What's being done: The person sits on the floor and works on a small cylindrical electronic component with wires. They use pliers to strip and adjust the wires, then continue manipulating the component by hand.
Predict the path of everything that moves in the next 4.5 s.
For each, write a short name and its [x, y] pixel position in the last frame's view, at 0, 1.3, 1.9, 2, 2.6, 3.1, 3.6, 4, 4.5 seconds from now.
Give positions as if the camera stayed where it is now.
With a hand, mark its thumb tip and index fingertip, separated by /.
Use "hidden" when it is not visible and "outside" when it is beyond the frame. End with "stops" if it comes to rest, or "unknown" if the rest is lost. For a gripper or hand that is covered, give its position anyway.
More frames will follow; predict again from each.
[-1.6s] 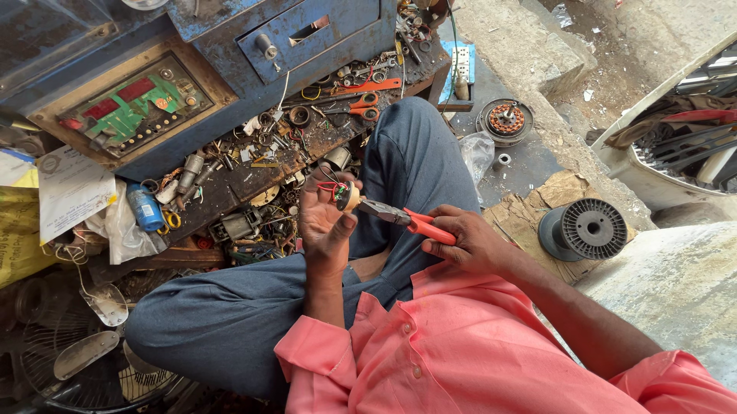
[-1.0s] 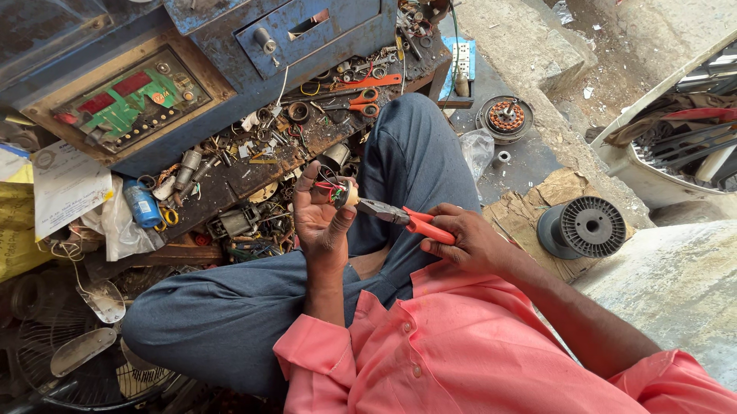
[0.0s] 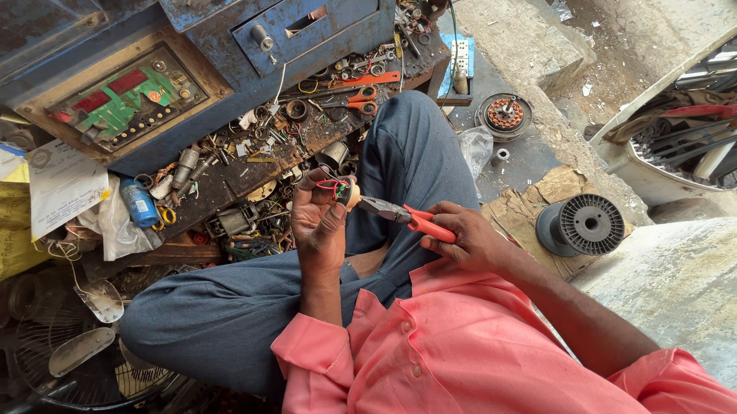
left hand: [343, 205]/[323, 165] [338, 209]/[312, 163] [342, 205]/[314, 170] [337, 210]/[308, 165] [337, 209]/[309, 162] [338, 206]/[310, 173] [337, 205]/[316, 168] [340, 210]/[315, 165] [335, 201]/[345, 177]

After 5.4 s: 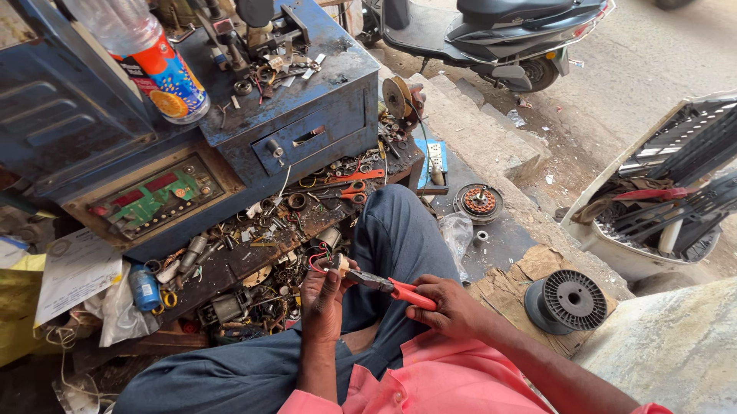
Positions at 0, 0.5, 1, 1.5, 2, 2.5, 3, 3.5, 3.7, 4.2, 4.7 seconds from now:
small cylindrical component with wires: [339, 265] [340, 264] [339, 264] [337, 267] [335, 267] [323, 259] [330, 260] stops
red-handled pliers: [390, 287] [392, 287] [391, 287] [391, 290] [391, 289] [378, 275] [386, 277] [385, 273] [385, 277] stops
left hand: [332, 274]/[342, 262] [334, 272]/[341, 262] [334, 273]/[341, 261] [338, 276]/[339, 260] [336, 279]/[340, 260] [323, 272]/[327, 251] stops
right hand: [408, 314]/[411, 305] [408, 314]/[408, 302] [408, 313]/[407, 302] [407, 316]/[408, 305] [408, 316]/[412, 307] [397, 300]/[392, 284] [401, 300]/[398, 285] [400, 297]/[398, 283] [401, 302]/[395, 286] stops

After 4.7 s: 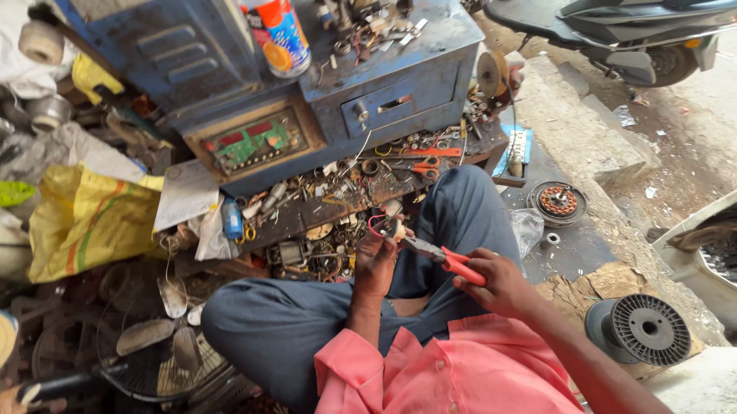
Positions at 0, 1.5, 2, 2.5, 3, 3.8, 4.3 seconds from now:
small cylindrical component with wires: [394, 229] [390, 230] [395, 231] [395, 230] [393, 231] [403, 243] [400, 238]
left hand: [389, 245]/[395, 220] [386, 244]/[393, 222] [391, 244]/[398, 219] [393, 245]/[399, 221] [390, 243]/[397, 219] [392, 257]/[409, 228] [394, 254]/[401, 224]

